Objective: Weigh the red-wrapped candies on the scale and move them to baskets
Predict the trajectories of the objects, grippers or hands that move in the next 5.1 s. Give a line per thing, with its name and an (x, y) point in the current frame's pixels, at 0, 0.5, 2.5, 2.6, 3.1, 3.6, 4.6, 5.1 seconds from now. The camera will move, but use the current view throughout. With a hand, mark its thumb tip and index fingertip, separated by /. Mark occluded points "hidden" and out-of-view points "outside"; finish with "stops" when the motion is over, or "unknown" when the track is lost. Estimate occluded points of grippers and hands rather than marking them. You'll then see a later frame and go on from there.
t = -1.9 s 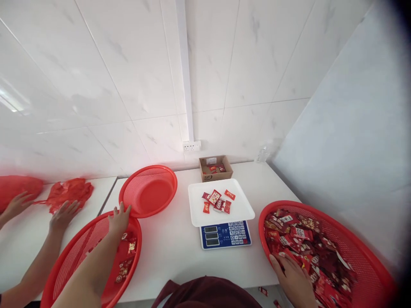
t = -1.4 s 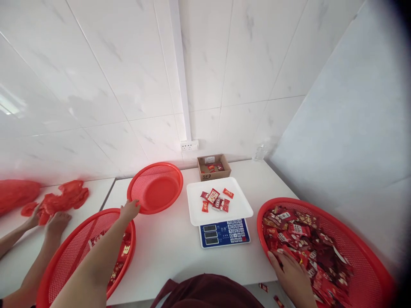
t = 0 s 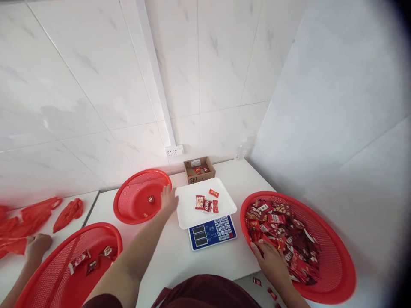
bunch of red-wrapped candies: (206, 204) (205, 203) (155, 198) stops
left hand: (176, 197)/(175, 190) (202, 206)/(208, 202) (158, 199)/(154, 194) (164, 206)/(158, 199) (200, 228)/(199, 218) (199, 233)/(200, 226) (196, 241)/(199, 235) (199, 241)/(202, 236)
right hand: (252, 245)/(252, 245) (251, 244)/(252, 245) (268, 238)/(267, 232) (275, 241)/(283, 234) (291, 240)/(289, 234) (300, 236)/(302, 230) (258, 227)/(253, 221) (282, 224)/(280, 224)

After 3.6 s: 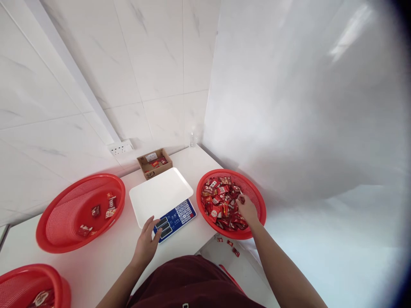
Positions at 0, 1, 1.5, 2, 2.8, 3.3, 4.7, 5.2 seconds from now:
yellow and red snack packet: hidden hidden (228, 199) (192, 206) (159, 229) (177, 223) (156, 197) (156, 197)
left hand: (159, 228)/(160, 221) (156, 238)/(159, 230) (159, 236)/(163, 229) (183, 219)/(180, 208) (158, 227)/(161, 229) (169, 234)/(168, 235) (166, 238)/(165, 236) (165, 237)/(163, 236)
right hand: (237, 199)/(238, 194) (211, 202)/(207, 199) (225, 194)/(225, 194) (190, 201)/(187, 200) (160, 226)/(160, 227) (175, 227)/(177, 229) (208, 203)/(207, 197) (209, 189)/(210, 180)

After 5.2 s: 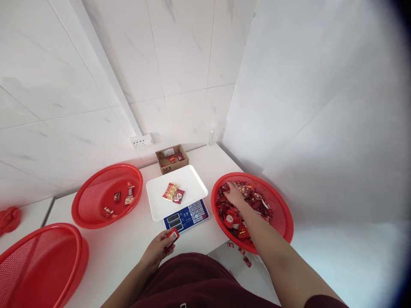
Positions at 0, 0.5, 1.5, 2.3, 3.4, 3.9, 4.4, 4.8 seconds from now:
small red and white candy: (173, 234) (174, 234) (167, 239) (170, 203) hidden hidden hidden hidden
left hand: (176, 234)/(175, 232) (177, 233)/(176, 231) (170, 237)/(171, 236) (173, 202)/(169, 198) (166, 248)/(166, 244) (169, 247)/(168, 243) (168, 247)/(167, 244) (166, 249)/(165, 245)
right hand: (226, 191)/(227, 182) (222, 203)/(223, 197) (192, 196)/(192, 192) (217, 226)/(217, 215) (217, 226)/(218, 215) (217, 221)/(219, 213) (225, 207)/(223, 199) (221, 209)/(220, 202)

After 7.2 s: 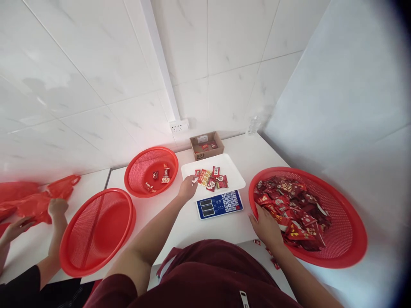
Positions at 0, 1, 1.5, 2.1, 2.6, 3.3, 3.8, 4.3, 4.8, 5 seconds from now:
red mesh basket: (98, 232) (98, 232) (98, 232) (98, 232) (73, 242) (109, 182) (130, 174) (135, 175) (151, 173) (151, 173)
red mesh basket: (152, 171) (152, 171) (152, 171) (149, 173) (151, 195) (133, 237) (93, 248) (71, 240) stops
left hand: (196, 182)/(197, 177) (197, 199)/(198, 191) (177, 214)/(177, 207) (147, 189)/(127, 191) (131, 203)/(118, 193) (125, 206)/(134, 188) (63, 219)/(70, 204) (164, 187)/(164, 181) (195, 183)/(193, 173) (221, 187)/(216, 172)

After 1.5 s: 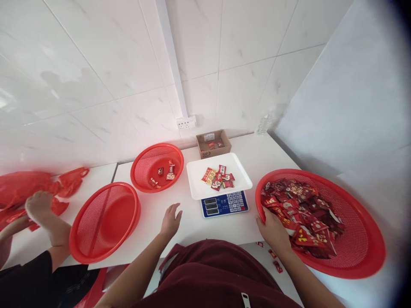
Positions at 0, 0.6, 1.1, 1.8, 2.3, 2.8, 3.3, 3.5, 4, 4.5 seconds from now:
red mesh basket: (105, 222) (105, 222) (85, 230) (118, 175) (137, 169) (142, 171) (157, 170) stops
red mesh basket: (157, 168) (155, 169) (156, 191) (138, 231) (101, 238) (82, 230) stops
left hand: (181, 211)/(181, 204) (153, 185)/(133, 185) (136, 197)/(124, 186) (131, 200)/(140, 183) (73, 209)/(80, 194) (169, 184)/(169, 177) (200, 181)/(199, 171) (226, 187)/(222, 171) (222, 184)/(222, 173) unknown

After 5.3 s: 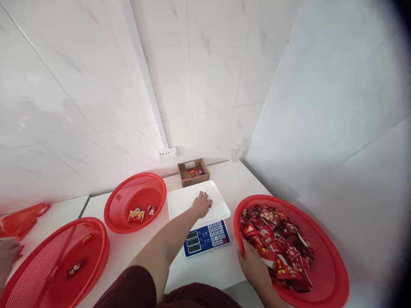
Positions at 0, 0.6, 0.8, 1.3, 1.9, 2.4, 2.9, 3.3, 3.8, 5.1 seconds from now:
handful of red-wrapped candies: hidden hidden hidden hidden hidden (272, 221) (286, 237) (254, 235) (206, 238) (179, 246)
red candy with white lettering: hidden hidden hidden hidden hidden hidden hidden hidden (204, 237) (194, 212)
left hand: (206, 208)/(211, 203) (152, 207)/(154, 202) (165, 227)/(168, 223) (182, 241)/(185, 237) (180, 245)/(184, 241) (187, 244)/(191, 242) (195, 246)/(200, 244) (227, 253)/(223, 230) (203, 240)/(202, 232) (180, 246)/(177, 233)
right hand: (241, 250)/(241, 238) (246, 238)/(247, 229) (249, 227)/(251, 218) (249, 232)/(246, 226) (248, 226)/(245, 222) (264, 217)/(262, 215) (290, 228)/(282, 225) (251, 222)/(247, 223) (209, 223)/(206, 225) (201, 213)/(203, 203)

